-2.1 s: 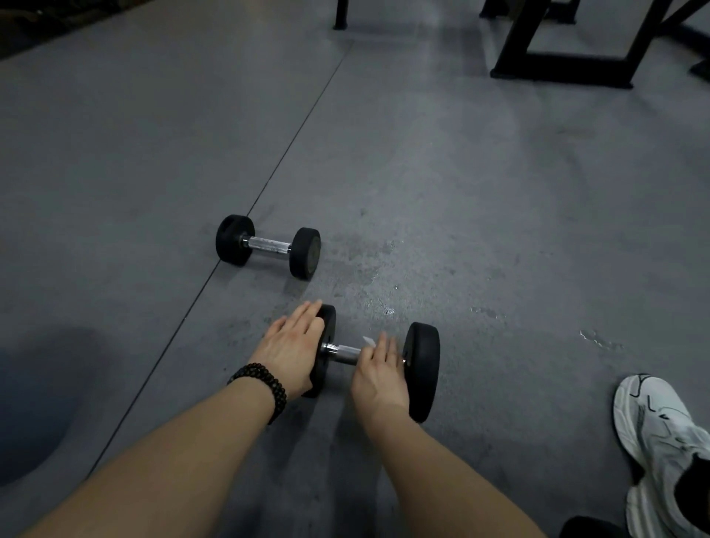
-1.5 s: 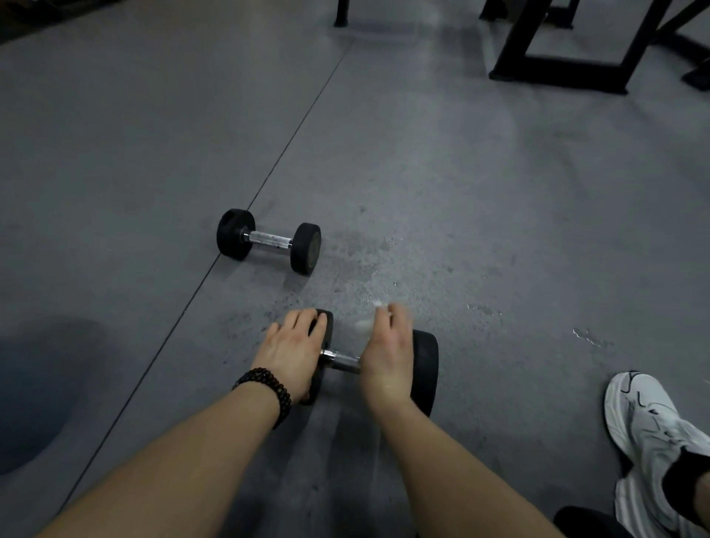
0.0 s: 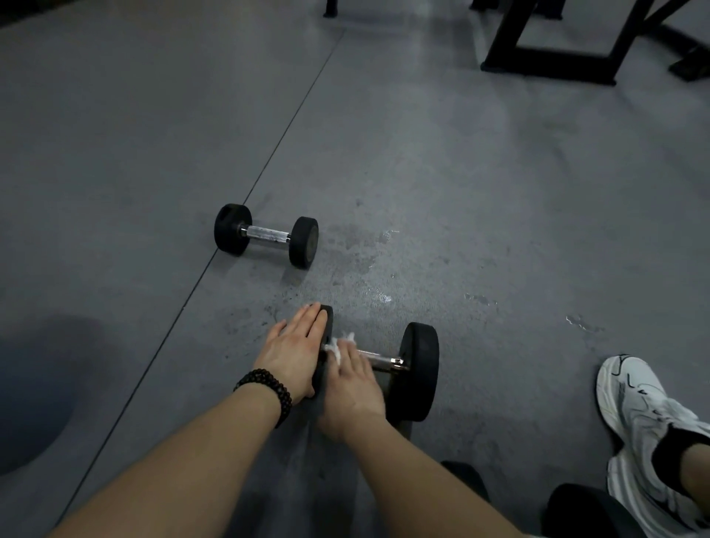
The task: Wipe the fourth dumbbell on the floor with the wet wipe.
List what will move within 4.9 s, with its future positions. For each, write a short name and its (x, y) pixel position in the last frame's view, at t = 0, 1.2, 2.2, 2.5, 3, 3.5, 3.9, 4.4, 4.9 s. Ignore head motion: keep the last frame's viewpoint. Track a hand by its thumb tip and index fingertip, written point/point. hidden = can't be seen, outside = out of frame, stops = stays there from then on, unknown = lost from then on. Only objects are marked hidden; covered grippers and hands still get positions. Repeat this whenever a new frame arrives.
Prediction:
white wet wipe: (338, 346) (353, 376) (361, 375) (366, 394) (355, 402) (369, 406) (371, 409) (333, 408) (349, 418)
medium black dumbbell: (369, 361) (362, 391) (363, 394) (357, 407) (355, 417) (356, 418) (354, 419) (355, 422) (350, 435)
left hand: (313, 388)/(320, 303) (311, 423)/(315, 332) (315, 435)/(315, 336) (301, 442)/(311, 347) (299, 440)/(307, 352) (300, 448)/(305, 356) (297, 449)/(305, 356) (292, 456)/(306, 361) (290, 472)/(304, 374)
right hand: (329, 391)/(340, 339) (326, 418)/(352, 368) (353, 419)/(362, 374) (350, 432)/(369, 388) (322, 449)/(345, 390) (352, 446)/(363, 392) (344, 448)/(366, 396) (319, 464)/(330, 399) (338, 456)/(352, 399)

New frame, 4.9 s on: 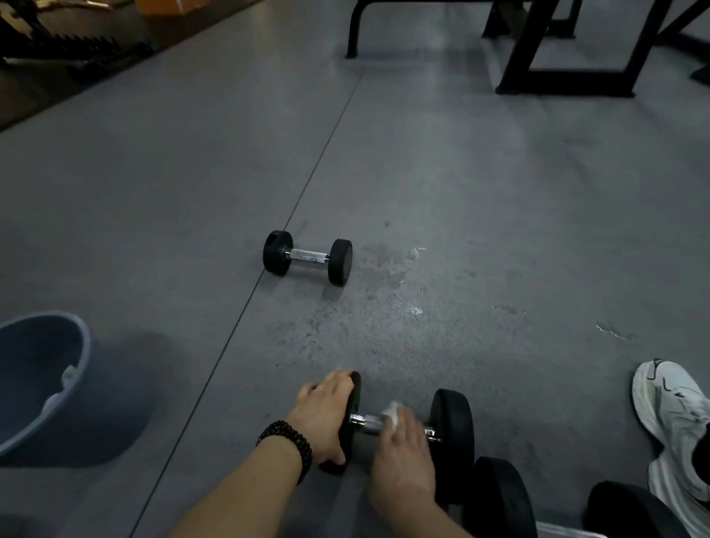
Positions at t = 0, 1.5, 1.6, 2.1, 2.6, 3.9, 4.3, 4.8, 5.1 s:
white wet wipe: (392, 414) (395, 435) (375, 433) (359, 432) (376, 424) (376, 437) (366, 462) (404, 475) (410, 479)
medium black dumbbell: (394, 428) (393, 447) (392, 448) (394, 445) (393, 443) (391, 454) (390, 479) (388, 492) (386, 488)
left hand: (344, 459)/(351, 375) (332, 469)/(353, 376) (330, 471)/(351, 376) (334, 466)/(353, 375) (334, 464)/(352, 373) (333, 486)/(349, 388) (329, 511)/(344, 409) (326, 532)/(340, 411) (327, 531)/(341, 410)
right hand: (384, 448)/(393, 397) (371, 487)/(384, 424) (354, 489)/(369, 421) (345, 515)/(351, 435) (363, 475)/(373, 411) (355, 494)/(366, 425) (359, 530)/(361, 450) (385, 517)/(403, 460) (376, 525)/(400, 471)

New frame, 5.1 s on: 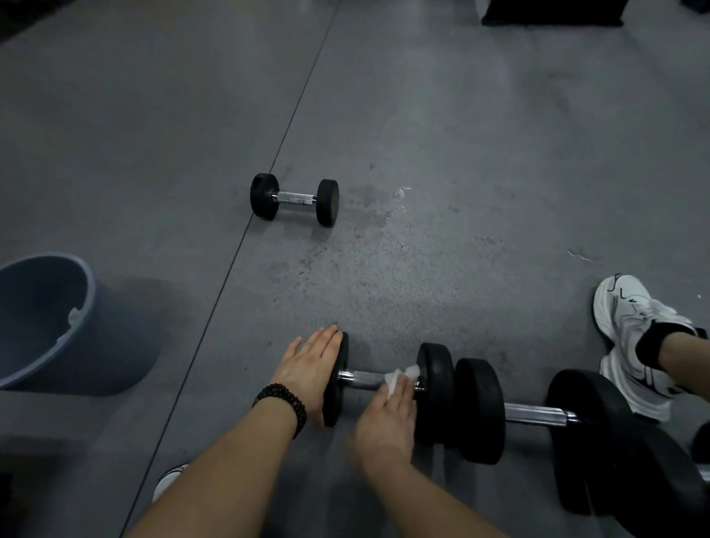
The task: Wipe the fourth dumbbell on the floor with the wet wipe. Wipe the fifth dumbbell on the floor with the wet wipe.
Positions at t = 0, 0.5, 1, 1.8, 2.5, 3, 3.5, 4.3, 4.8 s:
white wet wipe: (399, 377) (393, 375) (367, 396) (382, 402) (370, 407) (381, 375) (367, 211) (301, 98) (293, 109)
medium black dumbbell: (379, 382) (380, 386) (380, 409) (378, 417) (378, 420) (375, 425) (371, 474) hidden hidden
left hand: (331, 419)/(337, 324) (332, 422)/(336, 332) (322, 444)/(329, 345) (323, 456)/(329, 353) (319, 456)/(329, 357) (320, 403)/(316, 327) (234, 274)/(195, 174) (259, 161)/(234, 120) (274, 175)/(257, 135)
right hand: (372, 413)/(391, 372) (380, 412)/(393, 365) (355, 446)/(367, 387) (370, 438)/(383, 391) (360, 466)/(370, 398) (374, 425)/(374, 359) (349, 296)/(356, 203) (295, 139)/(298, 94) (289, 144)/(292, 107)

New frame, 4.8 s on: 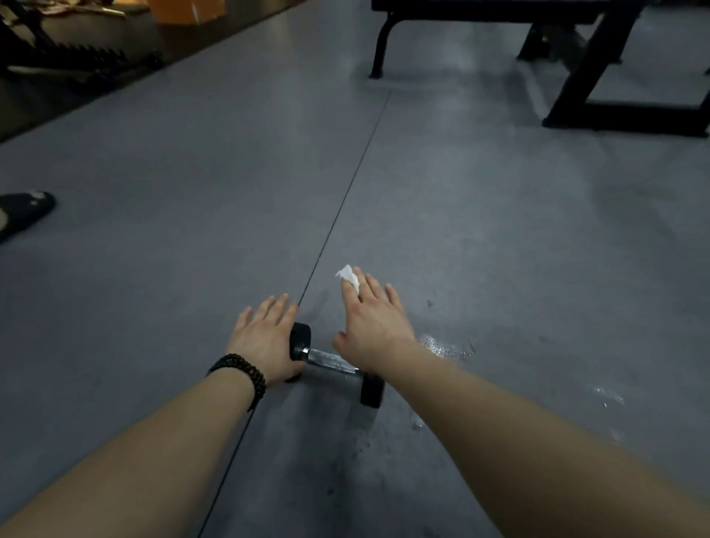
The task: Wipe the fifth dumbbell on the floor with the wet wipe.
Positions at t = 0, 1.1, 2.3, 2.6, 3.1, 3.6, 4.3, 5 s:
white wet wipe: (348, 276) (301, 351) (347, 360) (343, 362) (330, 355) (315, 351) (330, 360) (303, 374)
small black dumbbell: (332, 362) (340, 371) (339, 367) (339, 368) (336, 367) (337, 368) (334, 377) (334, 393)
left hand: (310, 358)/(293, 294) (282, 363)/(290, 316) (288, 384)/(291, 319) (288, 388)/(290, 320) (287, 384)/(290, 319) (288, 384)/(290, 321) (277, 382)/(287, 337) (278, 392)/(287, 342)
right hand: (339, 327)/(347, 271) (284, 388)/(298, 343) (321, 386)/(345, 355) (320, 386)/(346, 357) (302, 393)/(327, 353) (286, 392)/(314, 347) (315, 393)/(331, 356) (289, 412)/(305, 368)

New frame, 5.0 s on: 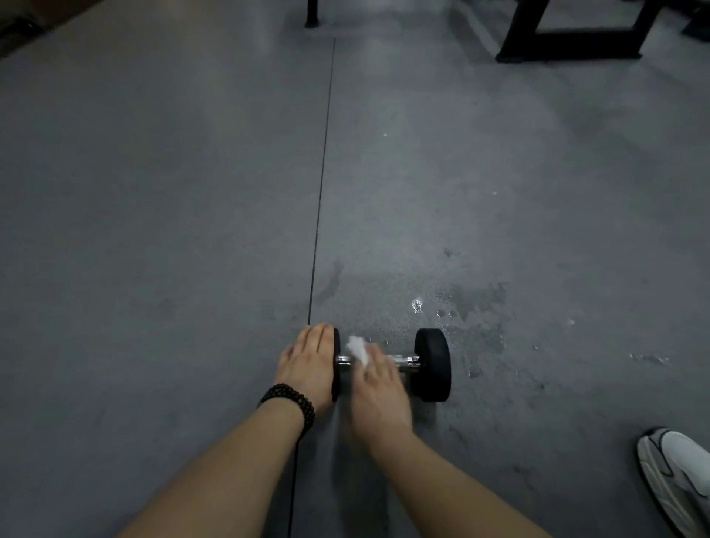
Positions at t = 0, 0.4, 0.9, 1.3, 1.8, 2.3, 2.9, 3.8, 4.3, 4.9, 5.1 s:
white wet wipe: (357, 348) (352, 354) (366, 360) (377, 345) (348, 373) (380, 377) (360, 375) (357, 379) (394, 387) (406, 395) (371, 397)
small black dumbbell: (379, 363) (379, 363) (379, 366) (379, 369) (380, 378) (382, 393) (381, 392) (381, 399) (381, 412) stops
left hand: (331, 374)/(326, 319) (331, 377)/(326, 319) (329, 384)/(325, 322) (329, 388)/(324, 325) (329, 402)/(325, 338) (332, 418)/(329, 351) (330, 410)/(326, 346) (334, 425)/(328, 357) (322, 422)/(331, 376) (327, 437)/(328, 363) (330, 435)/(329, 362)
right hand: (353, 391)/(356, 342) (354, 390)/(357, 344) (371, 384)/(376, 344) (372, 387)/(376, 338) (352, 415)/(348, 364) (377, 419)/(378, 377) (363, 420)/(361, 371) (341, 436)/(349, 378) (386, 433)/(392, 381) (388, 436)/(402, 391) (355, 454)/(373, 394)

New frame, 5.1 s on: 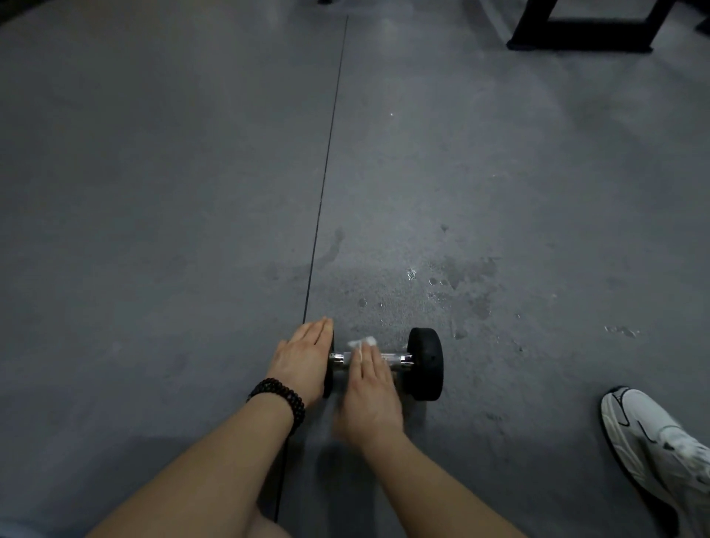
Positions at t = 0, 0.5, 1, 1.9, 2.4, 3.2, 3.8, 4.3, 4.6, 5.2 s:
white wet wipe: (363, 343) (395, 344) (353, 351) (362, 355) (348, 371) (386, 387) (387, 417) (356, 444) (363, 457) (356, 475)
small black dumbbell: (372, 361) (372, 363) (373, 367) (373, 375) (374, 390) (374, 411) (377, 442) (377, 469) (379, 477) (379, 495)
left hand: (324, 375)/(327, 312) (319, 375)/(327, 315) (318, 379)/(328, 334) (314, 378)/(325, 330) (314, 414)/(323, 340) (320, 449)/(323, 375) (307, 464)/(319, 396) (311, 513)/(311, 418) (310, 524)/(309, 419) (322, 533)/(316, 446)
right hand: (346, 389)/(365, 341) (378, 384)/(393, 341) (338, 405)/(348, 350) (353, 414)/(367, 359) (336, 441)/(345, 375) (367, 443)/(382, 386) (373, 481)/(381, 421) (364, 504)/(365, 442) (360, 524)/(358, 454) outside/(350, 476)

